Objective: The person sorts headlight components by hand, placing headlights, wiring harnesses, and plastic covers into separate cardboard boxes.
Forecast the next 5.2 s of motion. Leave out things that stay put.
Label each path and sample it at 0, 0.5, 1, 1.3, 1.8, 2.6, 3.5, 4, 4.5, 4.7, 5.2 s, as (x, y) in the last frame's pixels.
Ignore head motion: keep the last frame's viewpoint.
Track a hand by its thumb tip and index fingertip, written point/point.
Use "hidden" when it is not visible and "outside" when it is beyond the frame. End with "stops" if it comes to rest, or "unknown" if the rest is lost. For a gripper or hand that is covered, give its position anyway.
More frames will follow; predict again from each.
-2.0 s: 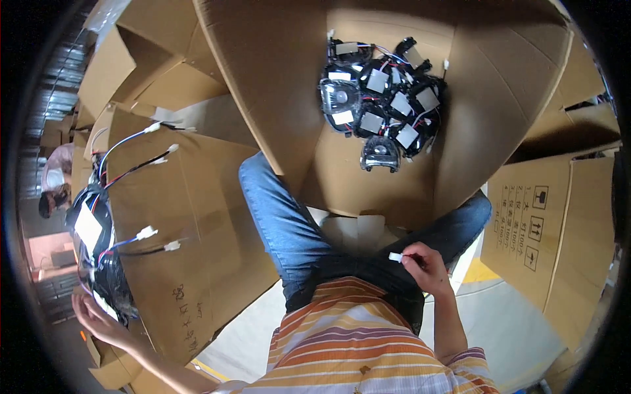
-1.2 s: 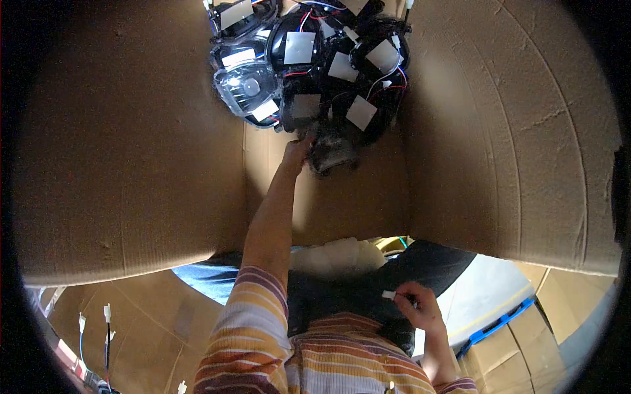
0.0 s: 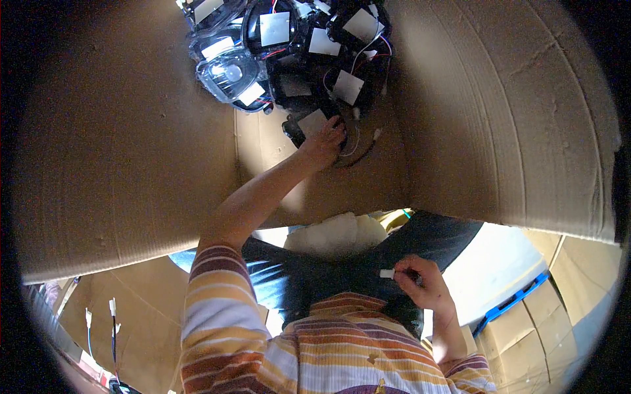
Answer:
black headlight with wires: (314, 126) (362, 215) (296, 273) (334, 269) (327, 293) (339, 293) (336, 283) (213, 390) outside outside outside
small white test connector: (386, 274) (377, 308) (367, 331) (379, 334) (400, 335) (378, 323) (389, 323) (413, 322) (400, 331) (404, 314) (397, 295)
left hand: (331, 146)/(335, 138) (355, 237)/(362, 227) (332, 285)/(342, 268) (343, 308)/(356, 300) (331, 329)/(331, 325) (349, 325)/(350, 322) (335, 318)/(337, 318) unknown
right hand: (398, 278)/(397, 273) (389, 312)/(388, 305) (381, 333)/(382, 329) (388, 334)/(389, 330) (407, 333)/(408, 333) (395, 326)/(400, 324) (397, 326)/(399, 325) (420, 323)/(421, 324) (412, 332)/(412, 328) (413, 317)/(413, 314) (410, 299)/(411, 296)

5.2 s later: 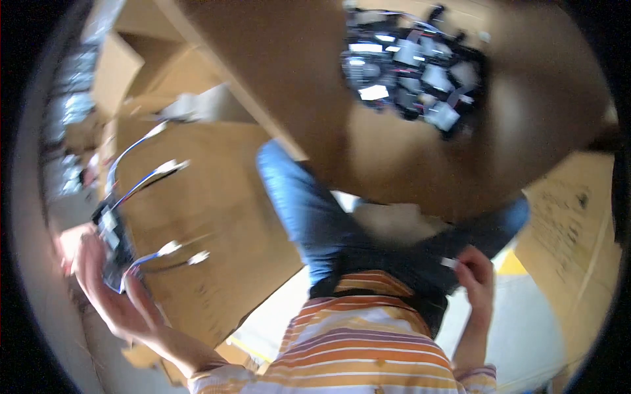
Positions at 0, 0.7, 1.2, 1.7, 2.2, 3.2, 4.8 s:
black headlight with wires: (444, 116) (455, 129) (454, 124) (421, 175) (404, 201) (418, 207) (418, 215)
small white test connector: (449, 263) (458, 263) (455, 258) (437, 277) (457, 279) (443, 261) (435, 277)
left hand: (147, 257)/(127, 224) (458, 119)/(452, 114) (450, 129)/(451, 120) (433, 200)/(437, 190) (413, 248)/(416, 248) (416, 251)/(416, 259) (410, 269)/(396, 274)
right hand: (458, 270)/(460, 268) (468, 268)/(468, 265) (464, 265)/(464, 260) (447, 281)/(448, 278) (463, 281)/(467, 279) (450, 267)/(450, 264) (445, 283)/(449, 282)

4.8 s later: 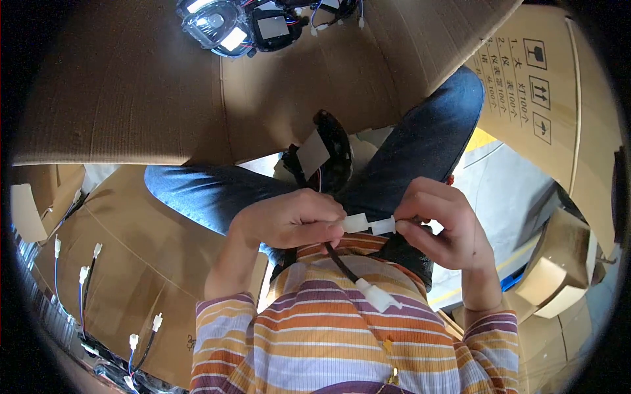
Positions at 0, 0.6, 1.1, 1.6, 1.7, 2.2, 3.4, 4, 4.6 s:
black headlight with wires: (318, 155) (318, 152) (325, 146) (321, 143) (311, 138) (290, 158) (313, 163) (322, 171) (326, 159)
small white test connector: (383, 226) (378, 228) (377, 227) (417, 190) (400, 188) (385, 189) (391, 142) (407, 117) (402, 113)
left hand: (341, 234)/(333, 242) (341, 239)/(320, 233) (351, 232)/(330, 231) (333, 207)/(331, 219) (327, 192)/(332, 204) (319, 183)/(334, 182) (310, 134)/(327, 136) (328, 131)/(341, 134) (335, 120)/(348, 123)
right hand: (401, 226)/(405, 223) (399, 233)/(403, 228) (393, 230)/(395, 226) (430, 197)/(429, 199) (419, 192)/(420, 190) (390, 199)/(394, 198) (402, 145)/(403, 149) (417, 122)/(415, 127) (414, 119)/(412, 123)

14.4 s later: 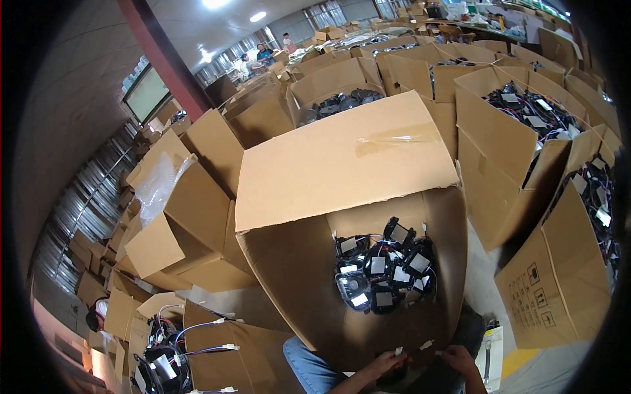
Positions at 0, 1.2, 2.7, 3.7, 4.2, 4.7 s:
black headlight with wires: (391, 371) (389, 373) (387, 350) (351, 372) (275, 388) (125, 371)
small white test connector: (439, 353) (443, 346) (422, 369) (392, 381) (403, 380) (403, 386)
left hand: (406, 352)/(411, 360) (398, 356)/(403, 363) (392, 371)/(396, 367) (309, 375)/(320, 378) (152, 380)/(155, 374) (103, 340)/(97, 327)
right hand: (443, 354)/(445, 358) (446, 348)/(449, 352) (429, 369)/(429, 369) (400, 382)/(399, 383) (411, 380)/(411, 379) (412, 385)/(412, 385)

